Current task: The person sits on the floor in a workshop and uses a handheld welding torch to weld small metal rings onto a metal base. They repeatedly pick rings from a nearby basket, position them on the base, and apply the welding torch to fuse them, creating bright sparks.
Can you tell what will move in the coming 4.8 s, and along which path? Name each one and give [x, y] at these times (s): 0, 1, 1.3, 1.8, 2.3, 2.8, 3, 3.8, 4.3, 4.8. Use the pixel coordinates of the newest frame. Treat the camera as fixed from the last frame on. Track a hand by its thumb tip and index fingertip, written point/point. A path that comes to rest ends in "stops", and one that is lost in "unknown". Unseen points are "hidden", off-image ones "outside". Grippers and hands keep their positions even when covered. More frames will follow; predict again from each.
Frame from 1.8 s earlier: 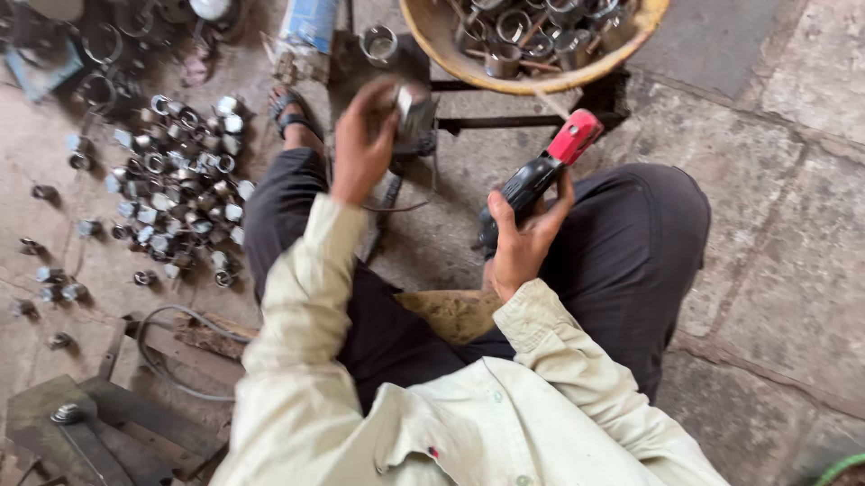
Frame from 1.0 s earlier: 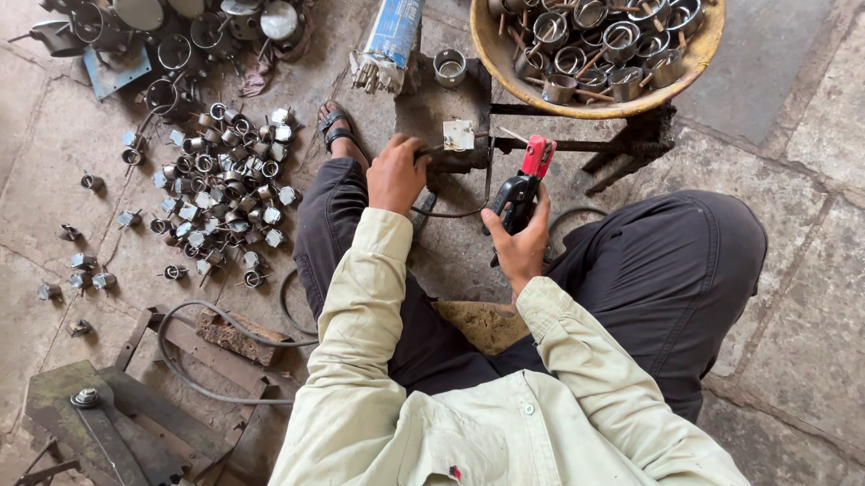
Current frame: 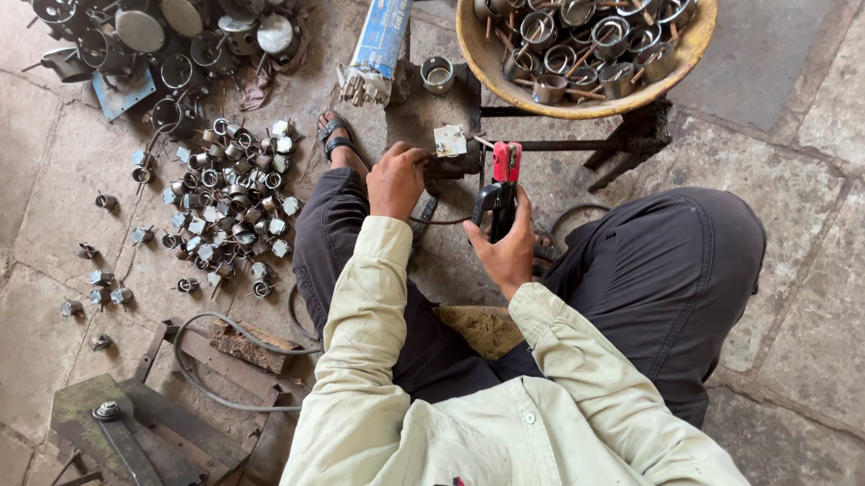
red and black welding electrode holder: [500, 193] [498, 190] [501, 189] [502, 190] [504, 191] [511, 189] [507, 191] [500, 191] [500, 194] [518, 191]
right hand: [469, 223]/[517, 183] [467, 222]/[503, 182] [470, 221]/[502, 181] [470, 222]/[498, 189] [474, 222]/[497, 190] [477, 219]/[515, 182] [473, 222]/[511, 185] [466, 224]/[500, 189] [466, 225]/[494, 192] [484, 216]/[524, 184]

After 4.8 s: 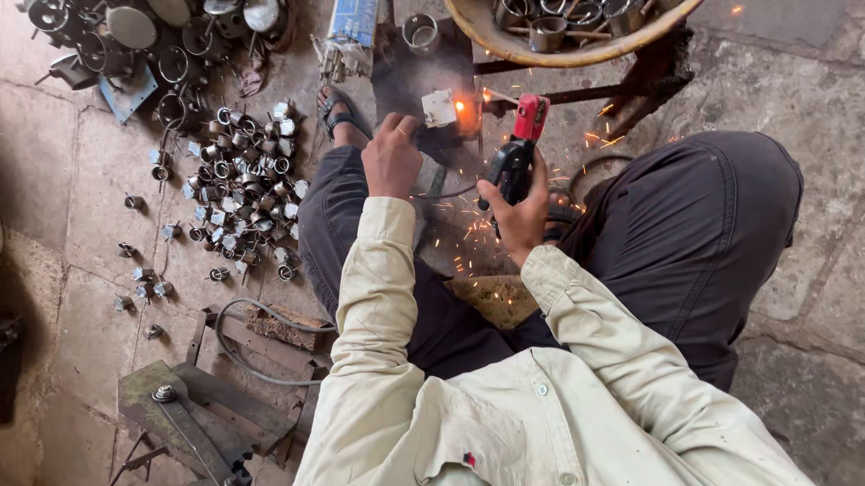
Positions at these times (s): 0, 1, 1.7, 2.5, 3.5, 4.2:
red and black welding electrode holder: [515, 153] [532, 147] [567, 141] [543, 157] [504, 171] [493, 166]
metal ring with square plate and rods: [439, 108] [213, 194] hidden hidden hidden hidden
metal ring with octagonal plate and rods: hidden hidden outside [444, 118] [438, 126] [437, 126]
left hand: [410, 136]/[417, 124] [266, 152]/[225, 142] outside [418, 124]/[418, 125] [411, 144]/[413, 128] [409, 145]/[415, 135]
right hand: [481, 184]/[521, 144] [495, 174]/[528, 142] [528, 156]/[566, 135] [507, 175]/[544, 149] [470, 200]/[507, 158] [464, 207]/[511, 154]

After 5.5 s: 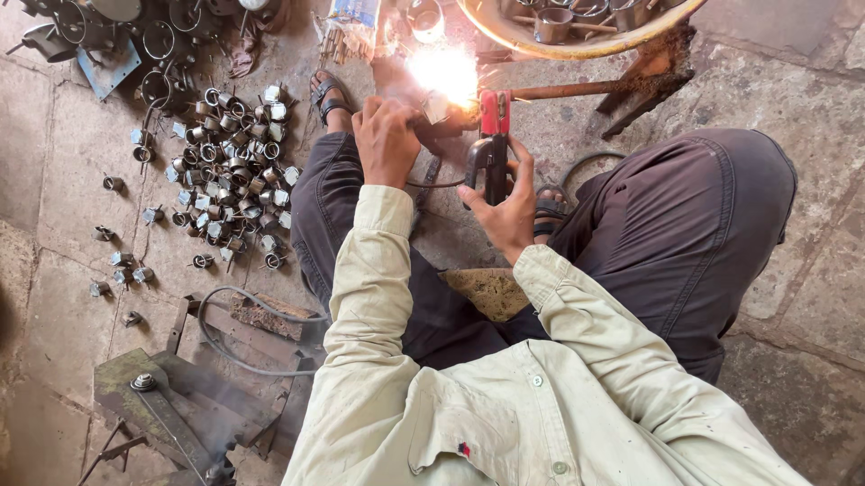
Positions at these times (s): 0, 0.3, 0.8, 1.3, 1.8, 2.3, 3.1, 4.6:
red and black welding electrode holder: [492, 146] [496, 141] [497, 140] [496, 141] [497, 142] [495, 142] [509, 140] [582, 135]
metal ring with octagonal plate and rods: [435, 107] [436, 102] [436, 104] [435, 104] [434, 104] [435, 103] [434, 103] [91, 171]
left hand: [409, 121]/[421, 117] [417, 111]/[420, 97] [407, 125]/[417, 116] [405, 123]/[416, 114] [407, 126]/[415, 113] [411, 124]/[416, 121] [408, 126]/[415, 114] [518, 0]/outside
right hand: [463, 191]/[508, 139] [468, 185]/[512, 137] [470, 184]/[511, 134] [471, 186]/[510, 137] [469, 187]/[516, 137] [466, 186]/[510, 137] [480, 181]/[528, 135] [533, 159]/[598, 134]

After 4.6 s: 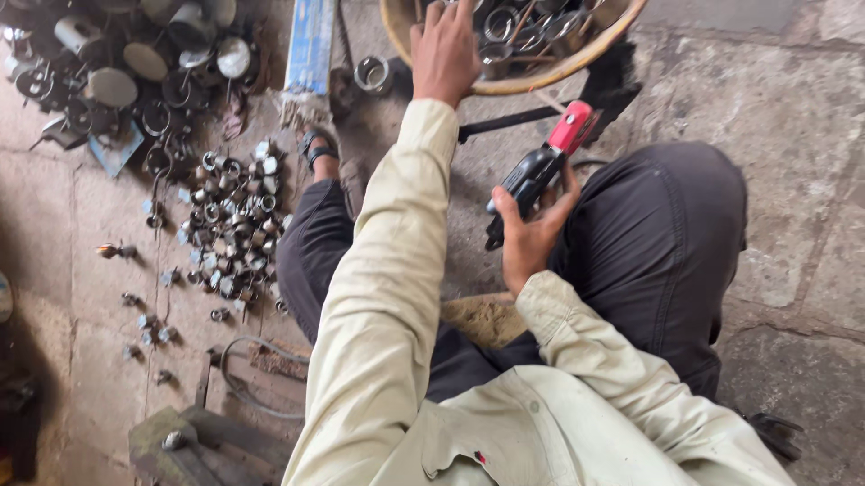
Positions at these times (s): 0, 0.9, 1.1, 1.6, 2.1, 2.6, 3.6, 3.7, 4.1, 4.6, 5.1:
red and black welding electrode holder: [543, 165] [538, 158] [537, 162] [499, 186] [490, 192] [473, 192] [461, 194] stops
metal ring with square plate and rods: hidden outside [442, 29] [418, 149] stops
left hand: [469, 38]/outside [474, 7]/outside [435, 51]/[423, 37] [394, 154]/[396, 149] [365, 163]/[364, 154] [388, 178]/[387, 168] [382, 179]/[387, 170] stops
right hand: [498, 194]/[561, 161] [498, 187]/[557, 153] [498, 188]/[556, 153] [468, 216]/[514, 173] [464, 223]/[506, 177] [451, 231]/[491, 177] [442, 237]/[477, 183] [443, 238]/[479, 182] [441, 234]/[480, 181] [442, 237]/[474, 181] [445, 235]/[482, 179]

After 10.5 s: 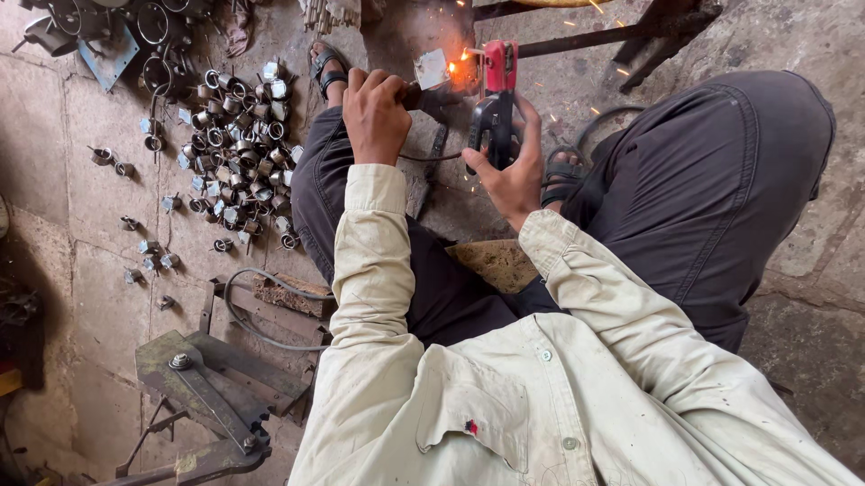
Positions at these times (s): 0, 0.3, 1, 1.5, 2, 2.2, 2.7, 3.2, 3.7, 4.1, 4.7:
red and black welding electrode holder: [495, 104] [490, 107] [484, 111] [492, 106] [485, 110] [485, 110] [483, 111] [501, 102] [504, 105] [515, 110] [512, 114]
metal ring with square plate and rods: [431, 69] [433, 69] [431, 71] [431, 71] [433, 71] [434, 69] [433, 71] [433, 72] [429, 75] [417, 62] [413, 66]
left hand: [395, 94]/[402, 91] [394, 100]/[401, 86] [395, 97]/[403, 95] [397, 96]/[404, 90] [395, 104]/[402, 85] [396, 102]/[403, 85] [396, 98]/[402, 94] [398, 96]/[402, 90] [406, 97]/[402, 89] [387, 90]/[385, 82] [389, 88]/[390, 79]
right hand: [468, 154]/[517, 96] [464, 157]/[509, 96] [458, 160]/[502, 98] [464, 155]/[512, 96] [461, 160]/[506, 100] [461, 160]/[505, 99] [458, 161]/[499, 100] [471, 148]/[520, 92] [472, 152]/[521, 101] [482, 146]/[534, 100] [481, 149]/[532, 101]

